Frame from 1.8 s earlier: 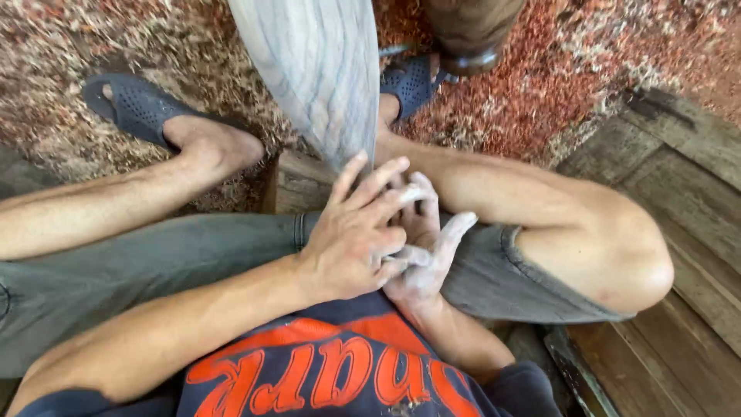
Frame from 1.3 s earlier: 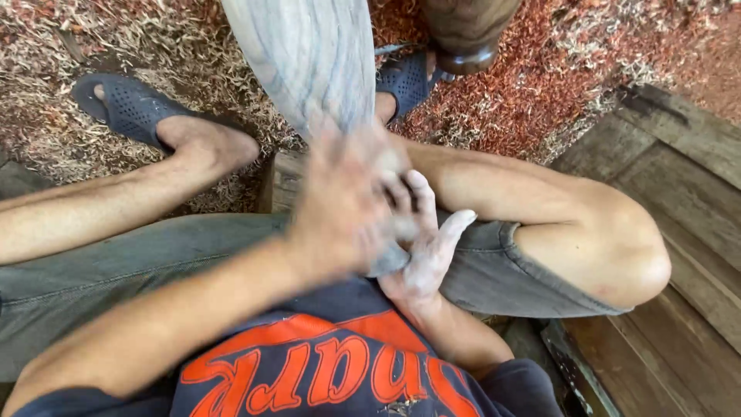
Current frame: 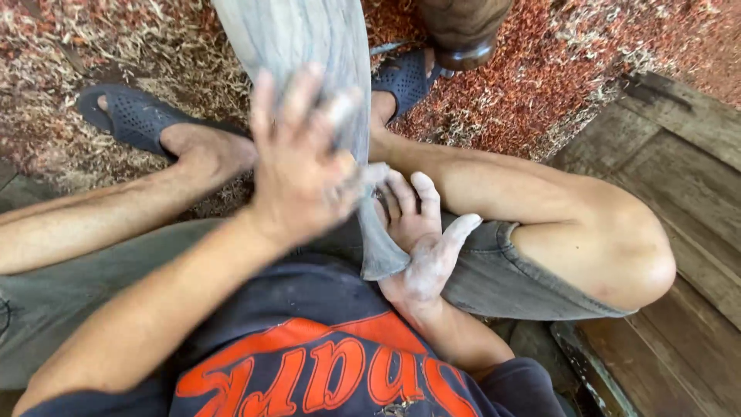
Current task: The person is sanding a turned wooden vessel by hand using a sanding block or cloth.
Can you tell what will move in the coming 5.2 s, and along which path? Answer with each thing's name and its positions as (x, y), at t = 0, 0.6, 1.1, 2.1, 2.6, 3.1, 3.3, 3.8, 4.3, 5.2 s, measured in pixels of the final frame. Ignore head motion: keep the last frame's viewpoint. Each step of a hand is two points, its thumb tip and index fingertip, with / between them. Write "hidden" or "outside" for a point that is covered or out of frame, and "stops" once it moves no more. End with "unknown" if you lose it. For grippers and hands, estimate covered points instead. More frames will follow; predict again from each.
pale dusty wooden vase: (308, 58) (303, 54) (308, 62) (299, 65) (319, 41) (330, 46) (337, 48) (322, 43) (327, 53) (339, 59)
folded piece of sandpaper: (365, 176) (383, 229) (381, 199) (326, 114) (366, 109) (421, 225) (400, 172) (374, 156) (407, 227) (432, 259)
left hand: (392, 217)/(364, 203) (383, 204)/(362, 182) (406, 204)/(390, 188) (351, 106)/(298, 107) (378, 114)/(358, 102) (409, 192)/(401, 180) (405, 186)/(400, 172) (390, 179)/(383, 165) (415, 215)/(383, 212) (424, 233)/(410, 230)
right hand: (481, 219)/(416, 177) (499, 215)/(432, 168) (498, 219)/(437, 175) (418, 225)/(428, 169) (426, 215)/(408, 162) (465, 254)/(481, 176) (446, 298)/(493, 207) (504, 229)/(480, 165) (512, 227)/(476, 165) (499, 270)/(489, 187)

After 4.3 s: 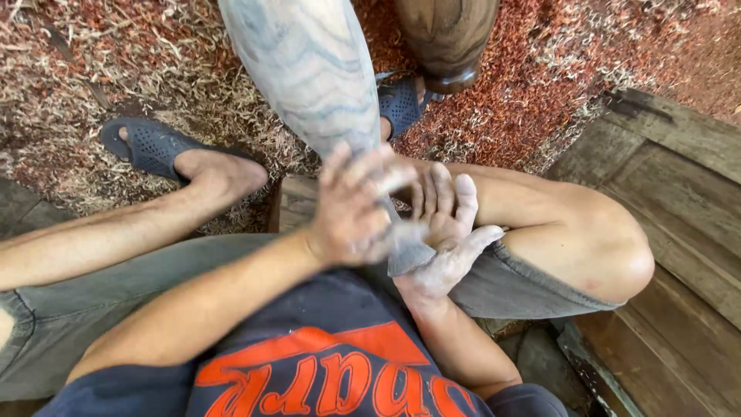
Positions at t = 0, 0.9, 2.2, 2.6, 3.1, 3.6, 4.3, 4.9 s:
pale dusty wooden vase: (315, 76) (324, 80) (307, 62) (300, 56) outside outside outside outside
folded piece of sandpaper: (399, 235) (426, 266) (395, 199) (408, 224) (285, 61) (502, 125) (442, 82) (405, 79)
left hand: (407, 224)/(375, 223) (417, 241)/(404, 238) (410, 204)/(396, 188) (393, 183)/(365, 182) (293, 39)/(275, 58) (487, 106)/(475, 90) (494, 101)/(467, 99) (422, 68)/(389, 79)
right hand: (504, 231)/(465, 172) (493, 274)/(478, 192) (503, 269)/(486, 196) (538, 264)/(513, 178) (360, 239)/(388, 189) (561, 106)/(524, 115) (549, 137)/(539, 101) (558, 139)/(533, 111)

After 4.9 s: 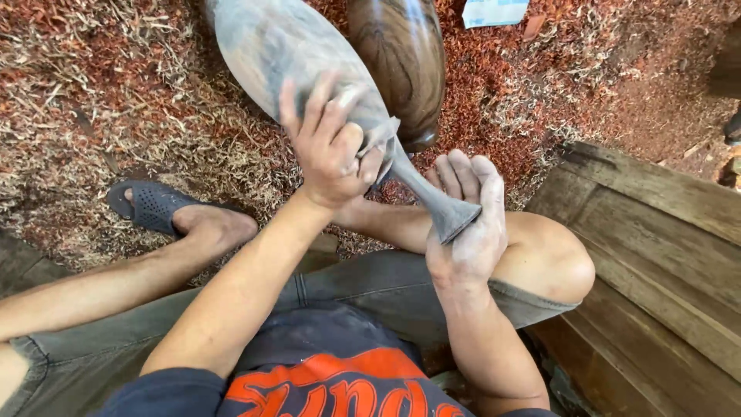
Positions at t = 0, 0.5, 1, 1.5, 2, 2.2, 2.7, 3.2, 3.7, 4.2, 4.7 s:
pale dusty wooden vase: (315, 79) (315, 67) (311, 96) (303, 104) (301, 110) (294, 108) (292, 107) (286, 100) (283, 92) (272, 95) (268, 83)
folded piece of sandpaper: (376, 139) (404, 101) (431, 225) (424, 234) (428, 239) (367, 179) (357, 182) (375, 212) (303, 135) (369, 189) (259, 84)
left hand: (389, 131)/(364, 139) (408, 110)/(394, 103) (429, 201)/(405, 201) (415, 208)/(391, 205) (406, 202)/(383, 205) (398, 186)/(368, 191) (387, 201)/(363, 207) (373, 197)/(348, 212) (329, 132)/(306, 150) (357, 164)/(340, 154) (283, 95)/(263, 97)
right hand: (499, 181)/(478, 161) (479, 179)/(444, 197) (465, 215)/(434, 206) (454, 235)/(412, 230) (441, 248)/(408, 238) (457, 245)/(421, 205) (459, 234)/(437, 189) (444, 238)/(435, 196) (452, 235)/(422, 186) (432, 239)/(420, 188) (422, 222)/(408, 175)

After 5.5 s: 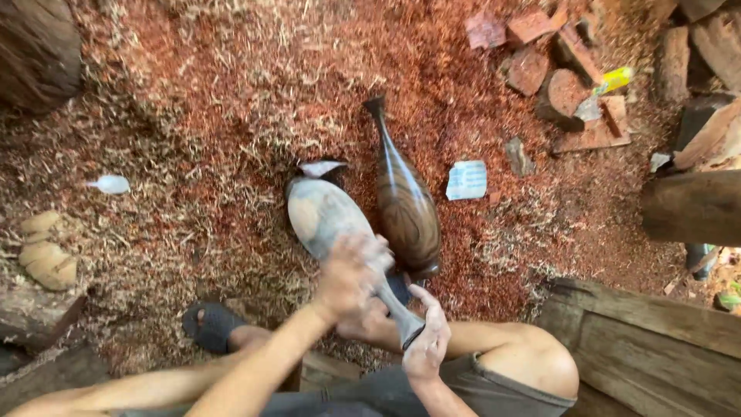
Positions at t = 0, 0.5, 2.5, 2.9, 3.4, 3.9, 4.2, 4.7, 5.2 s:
pale dusty wooden vase: (338, 232) (336, 246) (263, 174) (190, 213) (192, 251) (205, 265) (207, 259) (211, 256) (219, 245)
folded piece of sandpaper: (375, 264) (333, 263) hidden (103, 236) (166, 287) (246, 243) (234, 249) (259, 216) (165, 290)
left hand: (369, 274)/(378, 260) (355, 281)/(365, 267) (261, 178)/(238, 138) (63, 244)/(88, 189) (4, 335)/(23, 243) (108, 298)/(112, 311) (104, 296)/(111, 318) (135, 329)/(127, 331) (104, 324)/(94, 332)
right hand: (438, 317)/(417, 293) (449, 335)/(430, 307) (232, 116)/(234, 129) (125, 289)/(146, 235) (218, 254)/(212, 261) (275, 239)/(252, 224) (246, 261)/(246, 244) (262, 243)/(269, 235) (191, 333)/(165, 304)

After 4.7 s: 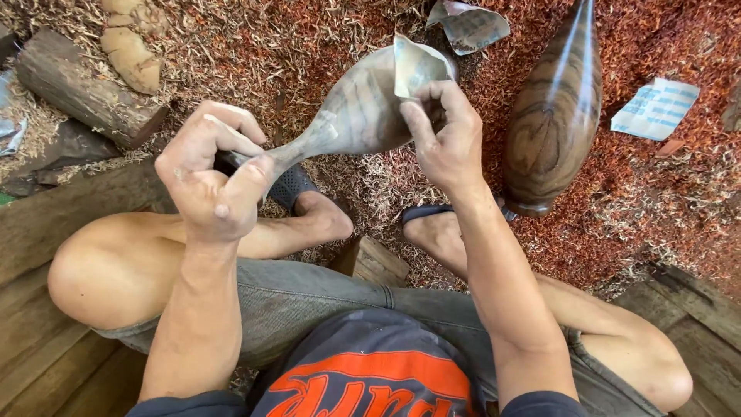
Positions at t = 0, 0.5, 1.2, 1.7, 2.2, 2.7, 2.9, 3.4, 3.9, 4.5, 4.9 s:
pale dusty wooden vase: (365, 107) (369, 93) (357, 99) (376, 90) (380, 101) (376, 104) (380, 107) (371, 100) (376, 108) (378, 94) (378, 95)
folded piece of sandpaper: (417, 70) (296, 127) (278, 144) (310, 114) (337, 132) (293, 155) (276, 186) (392, 102) (308, 194) (367, 136) (349, 149)
left hand: (267, 164)/(257, 162) (230, 141)/(221, 148) (207, 156)/(213, 162) (217, 127)/(249, 159) (228, 177)/(257, 185) (212, 180)/(259, 190) (216, 190)/(257, 189) (238, 173)/(262, 193) (218, 173)/(260, 204) (228, 174)/(265, 188) (228, 173)/(272, 186)
right hand: (407, 109)/(418, 101) (309, 185)/(297, 145) (306, 184)/(280, 148) (309, 187)/(289, 126) (305, 200)/(299, 144) (316, 201)/(283, 163) (314, 221)/(265, 186) (361, 164)/(339, 125) (333, 208)/(303, 181) (356, 180)/(353, 147) (345, 172)/(339, 151)

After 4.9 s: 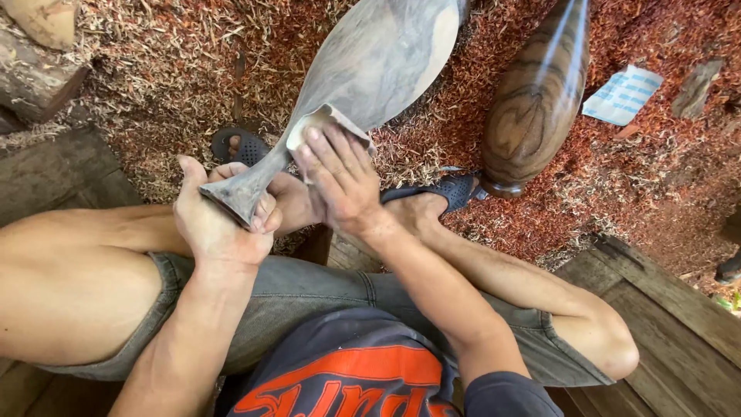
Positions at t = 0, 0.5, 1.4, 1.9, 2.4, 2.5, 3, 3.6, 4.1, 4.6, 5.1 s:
folded piece of sandpaper: (329, 134) (359, 120) (349, 143) (325, 158) (325, 165) (389, 118) (372, 135) (309, 158) (259, 200) (273, 219) (287, 174)
left hand: (178, 158)/(237, 177) (183, 161)/(253, 178) (196, 165)/(255, 181) (198, 168)/(255, 184) (202, 171)/(263, 186) (208, 173)/(270, 189) (217, 178)/(266, 192) (214, 191)/(236, 187) (211, 188)/(235, 174) (181, 202)/(223, 151) (224, 191)/(245, 197)
right hand: (323, 160)/(317, 136) (355, 136)/(357, 116) (335, 172)/(331, 146) (324, 170)/(328, 140) (323, 179)/(330, 141) (345, 163)/(347, 128) (352, 168)/(344, 137) (323, 201)/(297, 155) (299, 229)/(245, 182) (307, 248)/(263, 211) (299, 226)/(280, 183)

